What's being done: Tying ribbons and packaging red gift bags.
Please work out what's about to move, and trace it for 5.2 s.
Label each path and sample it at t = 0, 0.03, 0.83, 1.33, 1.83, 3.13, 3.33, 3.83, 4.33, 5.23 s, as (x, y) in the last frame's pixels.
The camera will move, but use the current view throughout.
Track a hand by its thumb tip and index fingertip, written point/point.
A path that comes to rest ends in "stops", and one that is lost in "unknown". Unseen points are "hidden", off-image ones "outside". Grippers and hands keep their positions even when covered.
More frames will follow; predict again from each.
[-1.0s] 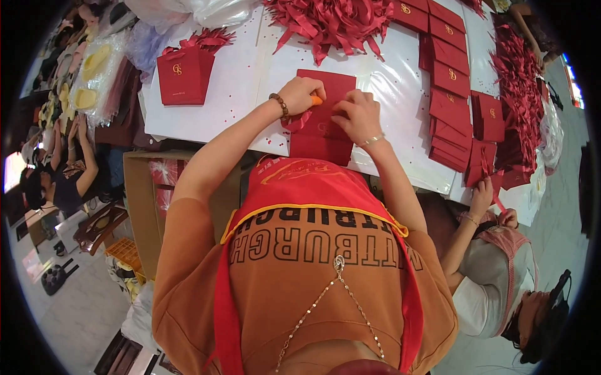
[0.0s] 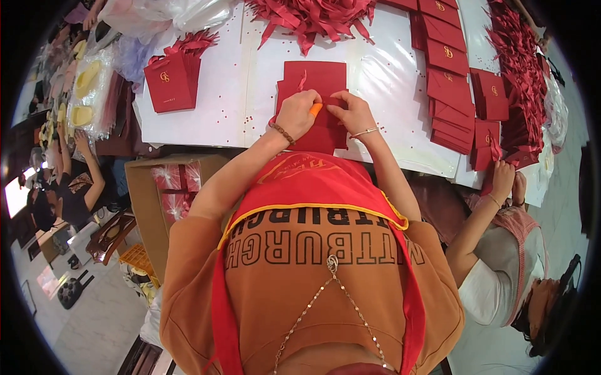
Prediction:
red paper gift bag with gold logo: (314, 128) (313, 128) (314, 129) (314, 129) (314, 130) (302, 131) (296, 129) (294, 113) (322, 122) (321, 125)
orange-handled threading tool: (316, 110) (315, 111) (316, 105) (317, 109) (317, 109) (314, 79) (302, 62) (288, 61) (275, 60) (171, 116)
red satin ribbon: (301, 86) (301, 87) (299, 86) (297, 88) (295, 95) (304, 118) (307, 114) (327, 80) (324, 75) (324, 74)
red satin ribbon: hidden hidden hidden hidden hidden hidden hidden hidden (269, 33) (238, 71)
left hand: (316, 106)/(316, 103) (316, 105)/(316, 103) (317, 102)/(318, 101) (316, 103)/(316, 96) (318, 106)/(318, 97) (317, 77)/(308, 82) (308, 59)/(301, 63) (289, 75)/(304, 78) (280, 57)/(272, 52) (180, 110)/(187, 96)
right hand: (329, 109)/(331, 99) (329, 109)/(331, 99) (329, 106)/(328, 98) (328, 108)/(326, 101) (328, 113)/(330, 103) (324, 111)/(325, 100) (318, 123)/(319, 112) (331, 107)/(336, 93) (340, 106)/(347, 87) (311, 105)/(309, 97)

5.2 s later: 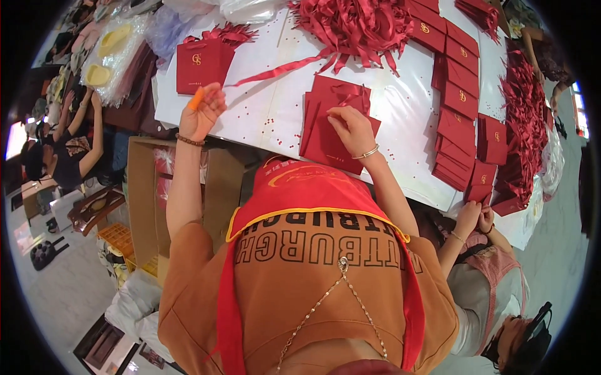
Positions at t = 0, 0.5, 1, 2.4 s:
orange-handled threading tool: (196, 98) (205, 80) (316, 109) (324, 114)
red satin ribbon: (274, 72) (265, 90) (256, 111) (252, 111)
left hand: (206, 95)/(217, 83) (213, 70)/(218, 48) (323, 108)/(327, 106) (321, 111)/(318, 105)

